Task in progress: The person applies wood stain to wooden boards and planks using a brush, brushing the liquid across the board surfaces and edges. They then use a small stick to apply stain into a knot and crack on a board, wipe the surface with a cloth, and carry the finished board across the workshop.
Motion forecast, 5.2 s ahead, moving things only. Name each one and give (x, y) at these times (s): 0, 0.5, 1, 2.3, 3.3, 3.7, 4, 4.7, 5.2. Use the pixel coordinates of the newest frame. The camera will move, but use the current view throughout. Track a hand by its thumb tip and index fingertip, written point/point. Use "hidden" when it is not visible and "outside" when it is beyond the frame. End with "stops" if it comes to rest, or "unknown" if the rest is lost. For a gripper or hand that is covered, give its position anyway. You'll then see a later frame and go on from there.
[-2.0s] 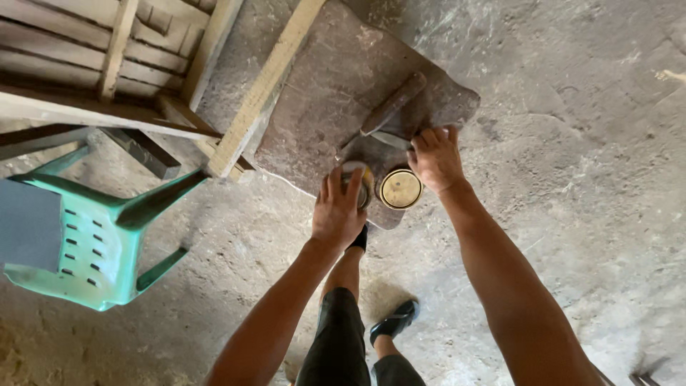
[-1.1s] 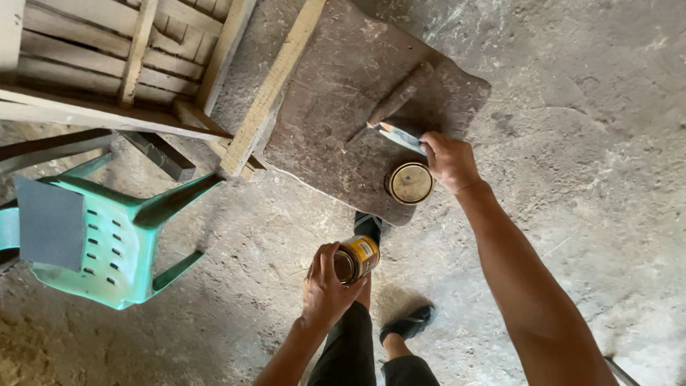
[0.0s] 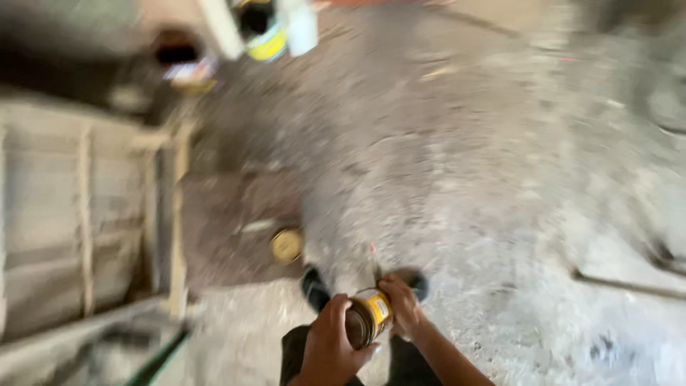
small yellow tin of wood filler: (367, 316) (648, 297) outside outside outside outside outside outside outside
small pointed putty knife: (378, 271) (655, 278) outside outside outside outside outside outside outside
left hand: (374, 346)/(346, 298) (610, 307)/(660, 260) outside outside outside outside outside outside outside
right hand: (380, 283)/(379, 277) (653, 284)/(644, 279) outside outside outside outside outside outside outside

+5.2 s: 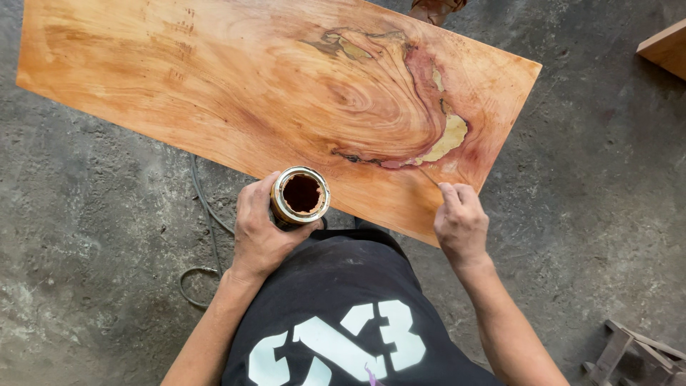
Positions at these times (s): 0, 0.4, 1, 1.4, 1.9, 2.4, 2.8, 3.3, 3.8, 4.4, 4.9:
small yellow tin of wood filler: (299, 198) (302, 200) (306, 199) (309, 197) (313, 197) (314, 200) (314, 202) (311, 198) (304, 199) (283, 208) (281, 210)
small pointed putty knife: (434, 181) (435, 174) (416, 183) (439, 175) (430, 171) (434, 172) (451, 159) (453, 144) (421, 99) (387, 64) (384, 65)
left hand: (317, 225)/(279, 174) (318, 226)/(285, 176) (321, 225)/(289, 174) (324, 225)/(293, 172) (325, 225)/(297, 173) (329, 228)/(300, 176) (328, 230)/(298, 178) (324, 228)/(294, 176) (319, 227)/(282, 177) (303, 232)/(260, 188) (301, 234)/(256, 189)
right hand: (450, 198)/(443, 180) (445, 193)/(439, 174) (431, 197)/(428, 180) (442, 191)/(437, 174) (440, 187)/(434, 174) (453, 182)/(445, 166) (459, 175)/(447, 160) (469, 150)/(461, 142) (435, 106)/(429, 95) (402, 78)/(393, 65) (402, 74)/(392, 63)

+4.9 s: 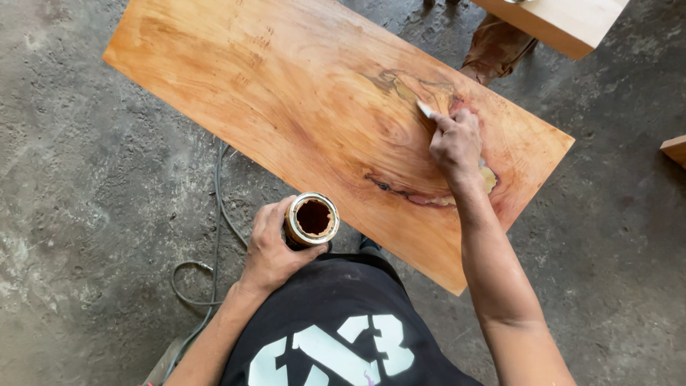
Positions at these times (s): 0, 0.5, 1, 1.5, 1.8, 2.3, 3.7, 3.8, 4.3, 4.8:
small yellow tin of wood filler: (311, 221) (309, 218) (316, 220) (330, 221) (334, 224) (335, 222) (340, 221) (337, 221) (341, 220) (345, 224)
small pointed putty knife: (429, 113) (442, 140) (487, 145) (474, 210) (478, 208) (488, 200) (477, 209) (486, 205) (483, 212) (480, 185)
left hand: (323, 248)/(294, 197) (324, 246)/(295, 194) (329, 246)/(305, 197) (341, 249)/(321, 197) (344, 251)/(324, 200) (345, 250)/(328, 198) (349, 251)/(331, 198) (348, 249)/(329, 197) (355, 251)/(334, 197) (353, 251)/(337, 198)
right hand: (444, 124)/(436, 112) (462, 138)/(454, 130) (501, 162)/(492, 153) (473, 234)/(469, 218) (482, 230)/(476, 216) (490, 218)/(482, 205) (498, 221)/(490, 207) (499, 221)/(491, 207) (492, 232)/(486, 212) (484, 211)/(479, 198)

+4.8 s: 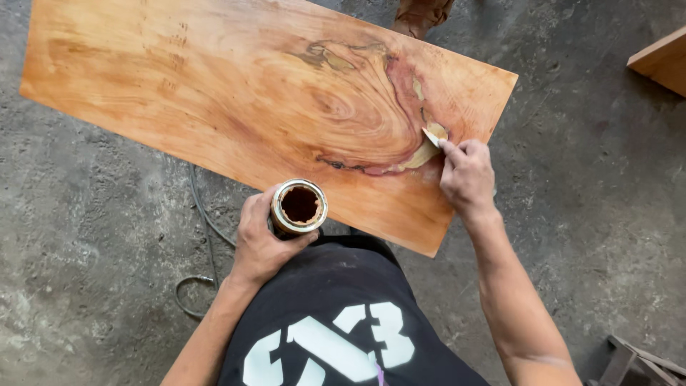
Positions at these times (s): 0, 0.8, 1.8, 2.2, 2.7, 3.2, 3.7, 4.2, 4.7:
small yellow tin of wood filler: (298, 210) (293, 207) (249, 155) (242, 142) (243, 147) stops
small pointed putty knife: (435, 140) (388, 185) (374, 182) (381, 186) (361, 187) (381, 188) (340, 185) (376, 189) (352, 184)
left hand: (313, 235)/(282, 186) (310, 235)/(278, 187) (259, 183)/(245, 134) (254, 168)/(238, 118) stops
right hand: (444, 166)/(436, 154) (411, 198)/(402, 179) (364, 201)/(372, 185) (373, 204)/(382, 189) (368, 208)/(373, 191) (372, 207)/(378, 193) (350, 205)/(351, 188) (368, 206)/(372, 187) (356, 205)/(361, 190)

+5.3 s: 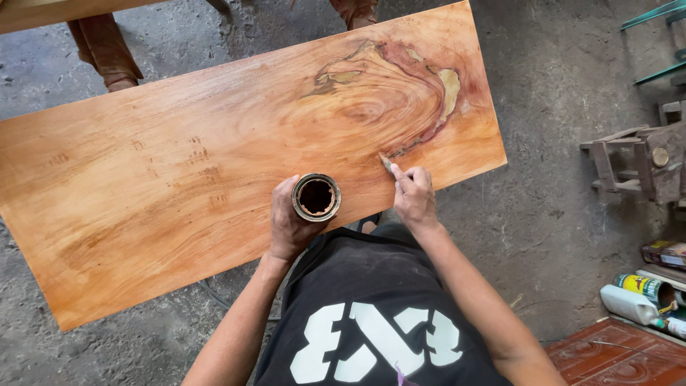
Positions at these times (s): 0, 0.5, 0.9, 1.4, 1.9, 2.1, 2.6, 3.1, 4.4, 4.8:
small yellow tin of wood filler: (316, 198) (317, 196) (311, 197) (321, 181) (323, 181) (428, 189) (635, 220) outside outside outside
small pointed putty knife: (389, 165) (402, 159) (338, 190) (422, 192) (481, 210) (514, 213) (639, 200) (677, 201) outside hidden
left hand: (333, 211)/(298, 177) (334, 217)/(295, 175) (341, 217)/(284, 175) (334, 190)/(316, 153) (337, 191)/(323, 153) (430, 202)/(428, 158) (644, 242)/outside outside outside outside
right hand: (400, 182)/(392, 167) (406, 179)/(399, 166) (370, 201)/(356, 189) (436, 207)/(432, 193) (494, 222)/(490, 210) (522, 222)/(514, 216) (660, 221)/(606, 203) (682, 204)/(660, 202) outside outside

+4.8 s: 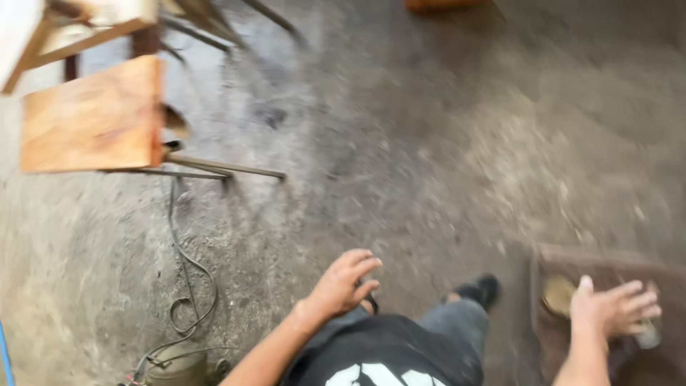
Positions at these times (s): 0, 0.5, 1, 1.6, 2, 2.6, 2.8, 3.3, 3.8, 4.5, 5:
folded olive-green sandpaper: (70, 21) (70, 21) (70, 21) (70, 21) (70, 21) (59, 140) (68, 157) (96, 156) (114, 153) (146, 127) (129, 114)
left hand: (373, 284)/(375, 262) (240, 283)/(241, 287) (195, 286)/(196, 282) (106, 218)/(107, 215) (79, 182)/(82, 177) (70, 142)/(82, 143) (82, 157)/(99, 159) (111, 125)/(105, 107) (117, 129)/(109, 111) (116, 129)/(108, 110) (111, 126)/(103, 107)
right hand: (576, 261)/(644, 268) (305, 239)/(308, 222) (206, 184)/(205, 176) (95, 101)/(94, 90) (84, 37)/(84, 24) (58, 160)/(58, 147) (70, 168)/(70, 155) (112, 164)/(112, 149) (132, 157)/(132, 141) (143, 131)/(149, 119) (131, 109)/(125, 93)

